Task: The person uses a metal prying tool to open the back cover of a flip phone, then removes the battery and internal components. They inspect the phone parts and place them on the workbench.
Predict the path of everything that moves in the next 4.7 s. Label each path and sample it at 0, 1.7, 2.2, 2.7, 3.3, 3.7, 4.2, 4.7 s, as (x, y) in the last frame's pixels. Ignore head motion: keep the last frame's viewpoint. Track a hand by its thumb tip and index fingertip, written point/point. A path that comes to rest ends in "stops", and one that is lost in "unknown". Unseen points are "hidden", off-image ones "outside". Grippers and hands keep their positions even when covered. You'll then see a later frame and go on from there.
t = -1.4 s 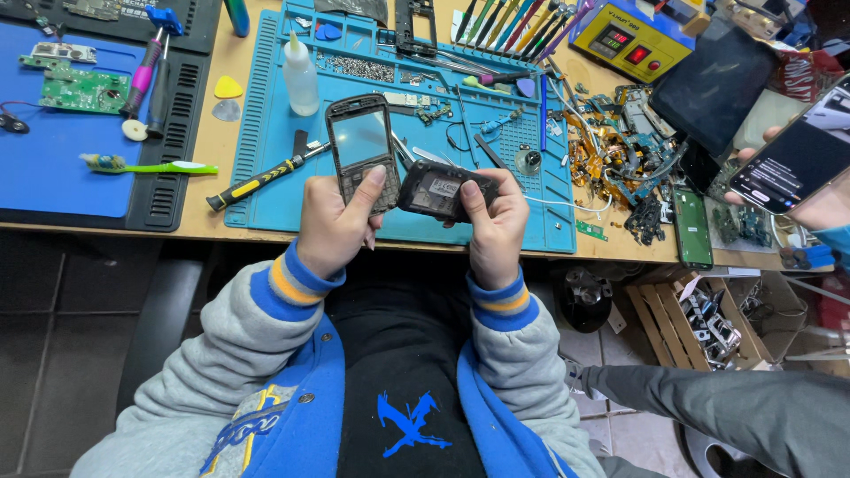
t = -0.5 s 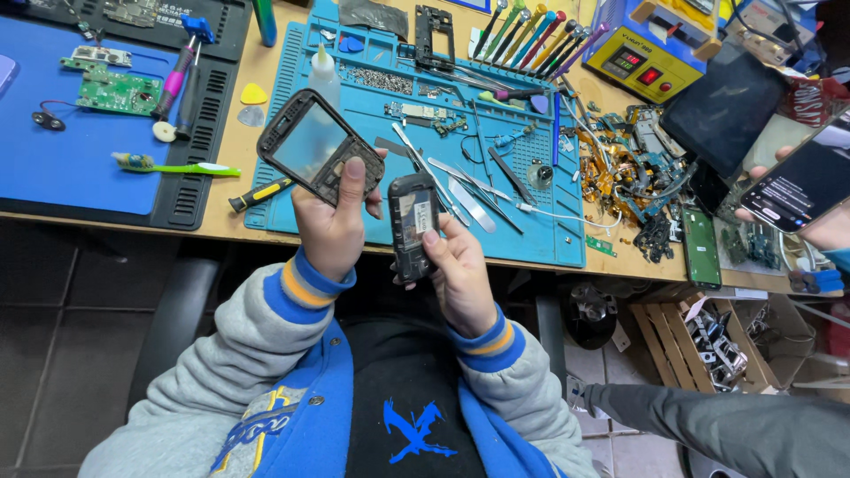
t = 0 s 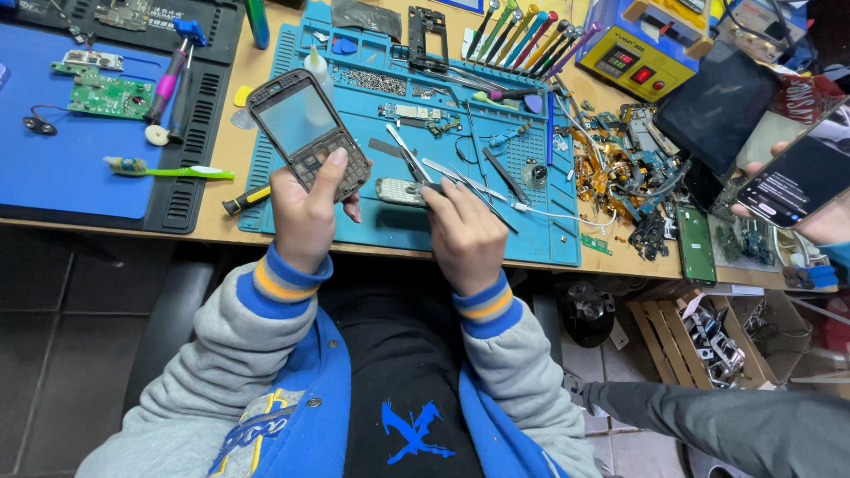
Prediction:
black phone front cover with keypad: (308, 135) (565, 279) hidden hidden hidden hidden hidden hidden
phone body with white keypad membrane: (412, 194) (394, 200) (394, 200) (394, 200) (394, 200) (394, 200) (394, 204) (423, 190)
small LCD screen with orange and white back: hidden (416, 199) (416, 199) (416, 199) (416, 199) (416, 199) (419, 207) (448, 191)
left hand: (344, 149)/(360, 179) (385, 188)/(388, 166) unknown
right hand: (430, 200)/(423, 190) (600, 292)/(610, 277) (644, 357)/(642, 358) (676, 328)/(665, 326) (479, 227)/(472, 221) (382, 234)/(401, 178) (396, 225)/(411, 174) (432, 195)/(443, 175)

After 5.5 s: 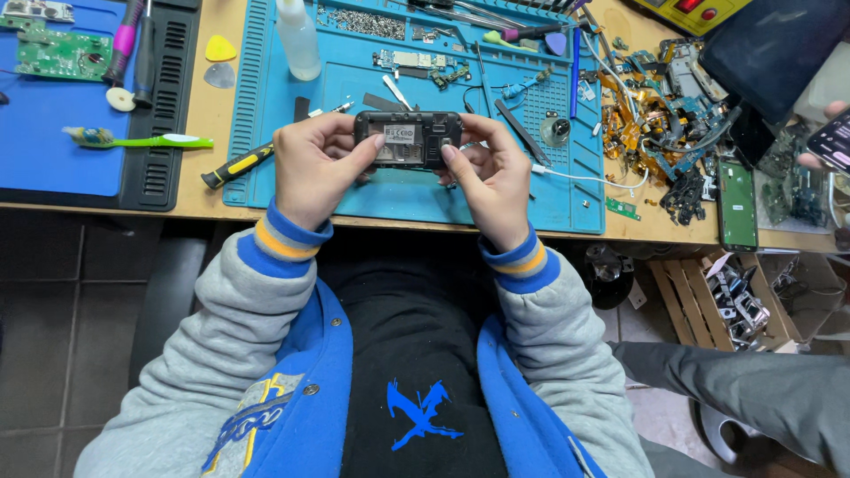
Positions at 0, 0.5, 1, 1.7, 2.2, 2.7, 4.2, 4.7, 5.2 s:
phone body with white keypad membrane: (408, 141) (414, 143) (411, 133) (417, 133) (413, 139) (403, 145) (375, 141) (369, 133) (378, 160)
small LCD screen with orange and white back: hidden hidden hidden hidden (435, 149) (426, 157) (389, 196) (409, 193) (422, 210)
left hand: (376, 136)/(370, 130) (377, 138)/(371, 131) (384, 143)/(364, 102) (397, 157)/(371, 100) (395, 159)/(372, 94) (395, 178)/(364, 98) (397, 164)/(380, 86) (376, 162)/(362, 78) (383, 208)/(342, 129)
right hand: (449, 147)/(459, 118) (445, 157)/(462, 121) (443, 153)/(468, 127) (448, 150)/(460, 115) (444, 165)/(454, 181) (444, 167)/(445, 185) (390, 212)/(418, 125) (405, 209)/(410, 170) (408, 232)/(422, 202)

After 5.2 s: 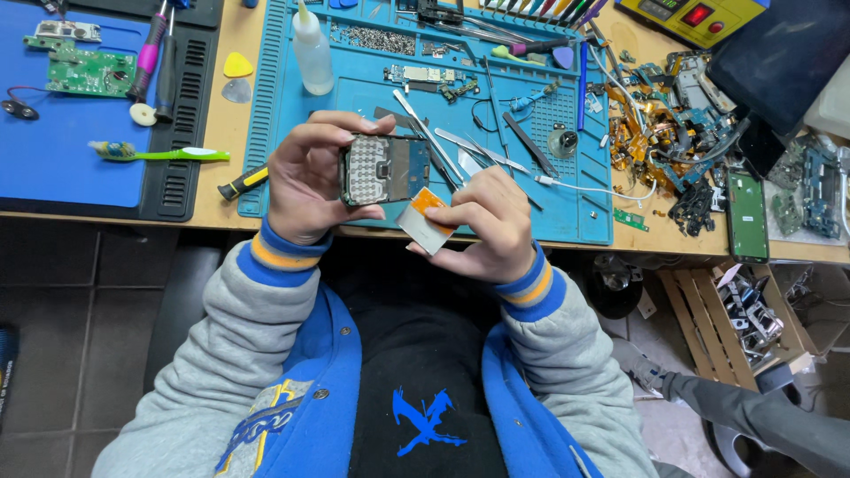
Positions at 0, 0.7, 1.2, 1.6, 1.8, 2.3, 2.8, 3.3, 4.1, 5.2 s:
phone body with white keypad membrane: (385, 170) (405, 169) (420, 154) (411, 156) (387, 169) (398, 184) stops
small LCD screen with orange and white back: (428, 220) (415, 223) (410, 201) (398, 206) (359, 205) (361, 212) stops
black precision screwdriver: (440, 163) (440, 163) (440, 163) (440, 163) (440, 163) (437, 175) (445, 162) (436, 208) (426, 218) (433, 219)
left hand: (390, 218)/(350, 142) (401, 206)/(370, 135) (386, 154)/(374, 121) (390, 157)/(370, 99) (378, 143)/(360, 114) (342, 124)/(379, 123) (384, 165)/(383, 125) (376, 156)/(383, 127) (371, 159)/(378, 132) (370, 159)/(377, 132)
right hand: (414, 242)/(428, 212) (435, 185)/(459, 139) (445, 173)/(464, 138) (443, 179)/(455, 151) (484, 154)/(485, 144) (443, 178)/(455, 181) (493, 162)/(495, 165) (469, 198)/(507, 173) (459, 208)/(488, 195) (448, 212)/(468, 201)

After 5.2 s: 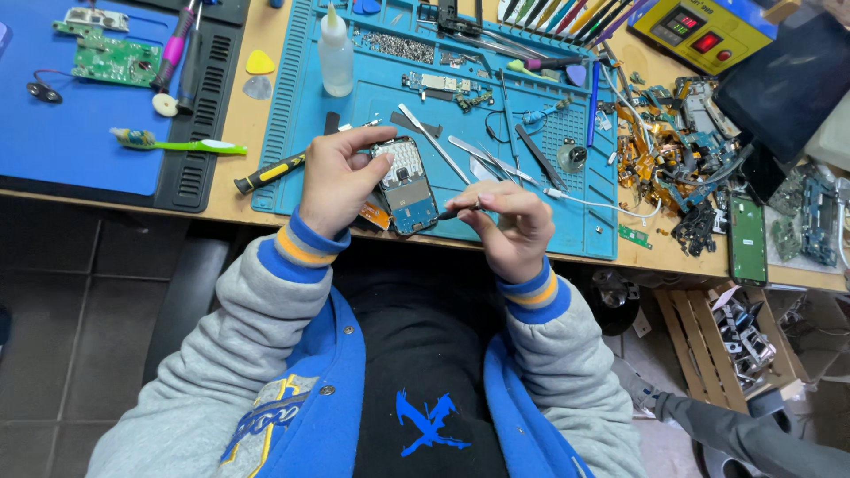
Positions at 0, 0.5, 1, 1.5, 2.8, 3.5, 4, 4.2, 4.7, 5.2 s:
black precision screwdriver: (460, 211) (466, 210) (471, 209) (467, 210) (461, 216) (501, 189) (464, 172) (465, 172) (467, 181) (475, 183)
left hand: (381, 160)/(390, 133) (385, 161)/(393, 136) (387, 160)/(394, 133) (386, 161)/(393, 135) (384, 163)/(392, 138) (385, 161)/(395, 135) (401, 161)/(407, 163) (402, 161)/(405, 166) (392, 125)/(394, 134) (410, 20)/(418, 31)
right hand: (457, 214)/(479, 204) (461, 214)/(481, 207) (460, 215)/(481, 203) (458, 218)/(479, 207) (454, 215)/(480, 202) (510, 186)/(545, 176) (486, 178)/(517, 177) (490, 176)/(519, 173) (482, 175)/(505, 163) (483, 178)/(506, 170)

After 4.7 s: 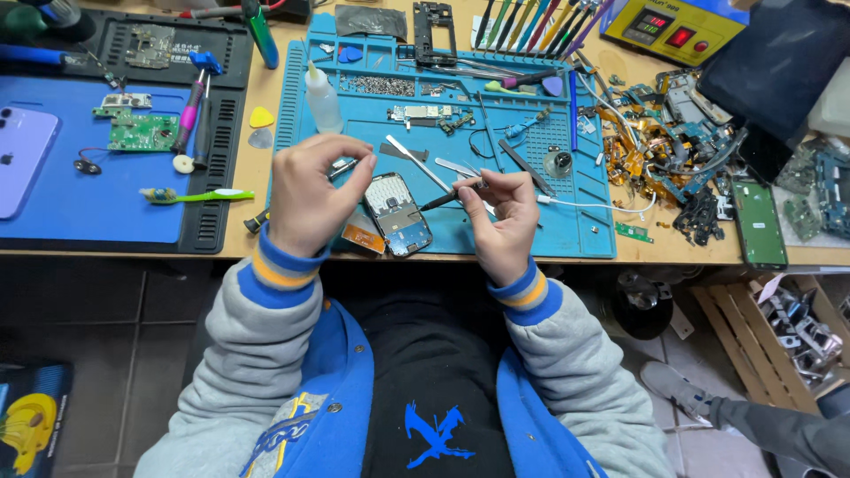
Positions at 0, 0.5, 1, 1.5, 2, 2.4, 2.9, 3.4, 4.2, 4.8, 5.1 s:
small LCD screen with orange and white back: (364, 238) (364, 238) (364, 238) (364, 238) (382, 254) (408, 247) stops
black precision screwdriver: (449, 197) (453, 197) (453, 213) (433, 227) (465, 207) (452, 209) (451, 210) (447, 219) (445, 212) (443, 207) (438, 205)
left hand: (372, 154)/(374, 162) (385, 60)/(393, 69) (399, 178)/(405, 172) (396, 217)/(405, 210) (397, 241)/(393, 195) (405, 229)/(399, 179) (405, 228)/(400, 180) (409, 227)/(403, 177) (406, 227)/(401, 177) (403, 228)/(398, 180) (410, 220)/(406, 195)
right hand: (464, 189)/(484, 175) (463, 192)/(484, 182) (466, 203)/(486, 182) (445, 221)/(463, 200) (479, 199)/(501, 177) (455, 207)/(474, 198) (454, 208)/(472, 200) (430, 222)/(457, 219) (445, 213)/(453, 203) (443, 213)/(453, 192) (437, 211)/(442, 192)

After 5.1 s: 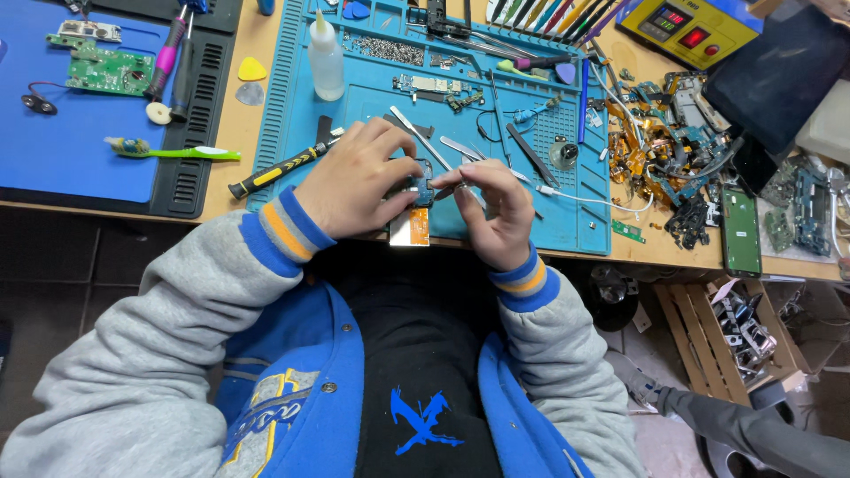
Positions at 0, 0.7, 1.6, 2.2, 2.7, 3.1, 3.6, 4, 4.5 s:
phone body with white keypad membrane: (409, 185) hidden (389, 179) (389, 178) (392, 181) (392, 181) (392, 181) (367, 180) (367, 179)
black precision screwdriver: (453, 187) (454, 190) (462, 180) (475, 172) (479, 176) (480, 175) (479, 164) (370, 115) (360, 122)
left hand: (413, 199)/(412, 173) (427, 206)/(423, 195) (427, 201)/(419, 193) (432, 194)/(421, 189) (411, 39)/(423, 46) (405, 13)/(406, 27) (369, 125)/(381, 122) (354, 205)/(333, 107) (360, 206)/(333, 114)
right hand: (450, 193)/(459, 174) (450, 193)/(462, 173) (447, 187)/(446, 168) (459, 172)/(461, 164) (462, 173)/(462, 169) (463, 176)/(461, 172) (464, 166)/(487, 131) (362, 127)/(389, 77) (354, 135)/(371, 88)

